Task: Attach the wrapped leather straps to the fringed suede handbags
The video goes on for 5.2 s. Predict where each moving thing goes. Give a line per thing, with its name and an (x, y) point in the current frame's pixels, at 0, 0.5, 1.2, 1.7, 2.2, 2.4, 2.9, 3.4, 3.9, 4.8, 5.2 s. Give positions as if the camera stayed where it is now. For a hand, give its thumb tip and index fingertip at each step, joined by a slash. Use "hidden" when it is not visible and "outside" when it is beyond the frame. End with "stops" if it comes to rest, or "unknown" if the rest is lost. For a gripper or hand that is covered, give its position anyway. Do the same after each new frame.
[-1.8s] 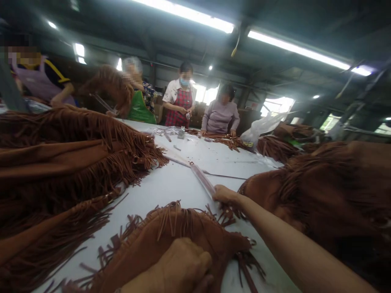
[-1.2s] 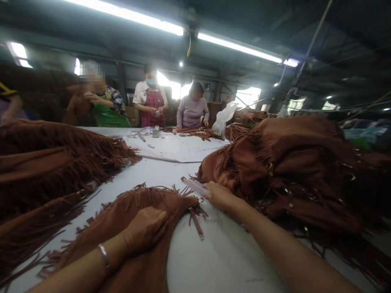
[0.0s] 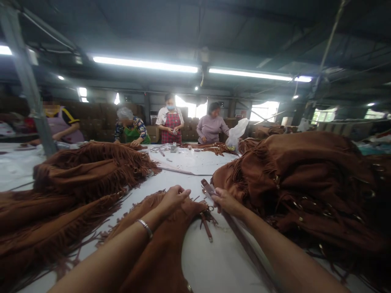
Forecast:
brown fringed suede handbag: (150, 244) (150, 244) (150, 244) (150, 244) (145, 245) (144, 250) (125, 264) (129, 255) stops
plastic-wrapped brown leather strap: (237, 230) (242, 243) (236, 252) (268, 267) (260, 249) (260, 249) (261, 259) (257, 252) (249, 251) (244, 246) (242, 245)
left hand: (191, 191)/(186, 198) (201, 203)/(199, 213) (199, 212)/(193, 221) (207, 190)/(204, 192) (210, 208)/(209, 210) (209, 210)/(207, 208) (209, 223)/(205, 211) (211, 230)/(207, 212) (209, 237)/(210, 214) (212, 226)/(207, 217) (212, 228)/(207, 217)
right hand: (211, 197)/(211, 199) (214, 224)/(214, 234) (193, 214)/(192, 222) (210, 220)/(212, 231) (213, 216)/(214, 226) (218, 208)/(216, 217) (217, 207)/(216, 216) (215, 210)/(217, 217) (213, 220)/(215, 223) (212, 217)/(215, 220) (213, 221)/(215, 222)

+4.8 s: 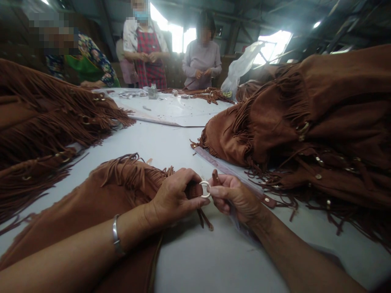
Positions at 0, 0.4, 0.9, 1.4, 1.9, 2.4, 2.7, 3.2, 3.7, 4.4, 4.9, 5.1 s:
plastic-wrapped brown leather strap: (263, 234) (260, 233) (261, 233) (260, 238) (260, 237) (269, 234) (276, 242) (268, 227) (267, 228) (271, 227) stops
left hand: (207, 198)/(200, 185) (207, 201)/(199, 186) (208, 208)/(203, 191) (206, 204)/(202, 191) (205, 202)/(205, 188) (204, 195)/(203, 184) (203, 195)/(204, 184) (203, 196)/(206, 187) (200, 196)/(206, 186) (203, 198)/(207, 191) (205, 198)/(201, 196) (206, 199)/(200, 198)
right hand: (209, 188)/(212, 189) (210, 195)/(212, 192) (204, 193)/(209, 194) (206, 189)/(212, 192) (205, 185)/(210, 190) (214, 180)/(214, 190) (215, 203)/(215, 218) (210, 202)/(215, 215) (207, 201)/(214, 214) (209, 195)/(216, 207) stops

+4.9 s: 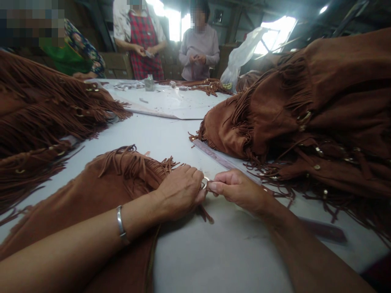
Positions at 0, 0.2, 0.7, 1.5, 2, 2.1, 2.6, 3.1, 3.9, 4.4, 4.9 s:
brown fringed suede handbag: (101, 218) (102, 217) (96, 224) (100, 224) (101, 221) (99, 222) (88, 229) (93, 232) (92, 229) (106, 218) (106, 200)
plastic-wrapped brown leather strap: (269, 213) (268, 214) (265, 216) (272, 218) (268, 222) (268, 224) (262, 216) (237, 198) (255, 236) (268, 215) (288, 218)
left hand: (204, 189)/(199, 187) (204, 190)/(198, 189) (202, 187)/(197, 188) (207, 195)/(196, 191) (201, 191)/(193, 187) (201, 193)/(194, 189) (203, 195)/(194, 188) (205, 191)/(196, 188) (196, 195)/(190, 190) (205, 200)/(198, 186) (204, 185)/(198, 181)
right hand: (208, 186)/(217, 196) (207, 186)/(215, 196) (206, 183)/(213, 194) (208, 183)/(216, 191) (202, 183)/(209, 192) (202, 185)/(209, 193) (201, 184)/(209, 194) (202, 188)/(208, 198) (194, 189)/(203, 204) (206, 181)/(214, 193) (235, 196)/(229, 175)

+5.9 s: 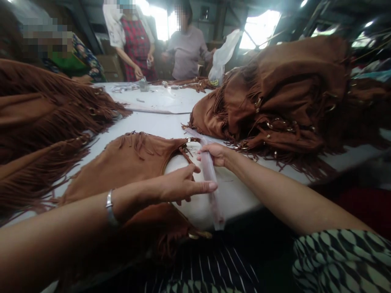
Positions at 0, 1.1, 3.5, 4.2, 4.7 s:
brown fringed suede handbag: (125, 183) (125, 183) (125, 183) (123, 176) (129, 164)
plastic-wrapped brown leather strap: (208, 169) (202, 158) (205, 144) (211, 146) (199, 139)
left hand: (216, 182)/(204, 180) (161, 137)/(164, 148) (116, 163)/(122, 154) (181, 179)/(175, 181) (182, 170)/(172, 171)
right hand: (200, 149)/(199, 152) (173, 161)/(172, 160) (175, 162)/(177, 165) (194, 145)/(193, 154) (188, 151)/(189, 157)

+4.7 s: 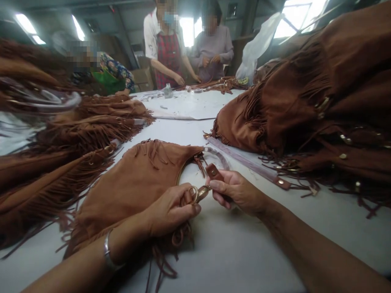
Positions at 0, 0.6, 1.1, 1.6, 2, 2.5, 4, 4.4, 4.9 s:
brown fringed suede handbag: (134, 194) (133, 194) (129, 196) (129, 197) (129, 197) (128, 198) (124, 199) (124, 196) (125, 192)
plastic-wrapped brown leather strap: (225, 163) (230, 173) (220, 168) (216, 171) (215, 172) (218, 177) (212, 176) (214, 179) (213, 184)
left hand: (200, 207)/(185, 207) (207, 223)/(203, 213) (206, 214)/(197, 212) (205, 214)/(197, 212) (200, 208)/(195, 206) (195, 228)/(197, 224) (184, 217)/(187, 212) (182, 219)/(186, 213) (182, 230)/(187, 223)
right hand: (209, 181)/(210, 186) (202, 200)/(204, 203) (208, 185)/(209, 194) (203, 191)/(210, 201) (199, 190)/(205, 198) (202, 203)/(211, 212) (199, 188)/(199, 200) (197, 197)/(199, 207) (193, 206)/(198, 217)

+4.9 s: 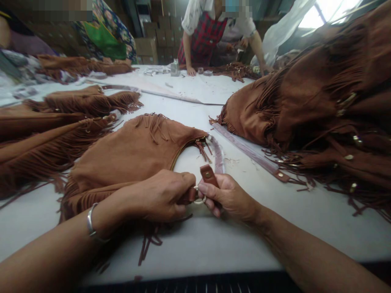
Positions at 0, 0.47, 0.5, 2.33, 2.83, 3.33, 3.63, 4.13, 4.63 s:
brown fringed suede handbag: (125, 163) (125, 168) (125, 168) hidden (123, 168) (123, 170) (123, 170) (125, 167) (123, 171)
plastic-wrapped brown leather strap: (220, 164) (228, 157) (229, 157) hidden (233, 163) (231, 167) (231, 168) (224, 165) (226, 165)
left hand: (182, 204)/(187, 199) (194, 192)/(191, 188) (197, 194)/(191, 189) unknown
right hand: (197, 183)/(200, 194) (210, 170)/(210, 180) (210, 173)/(211, 182) unknown

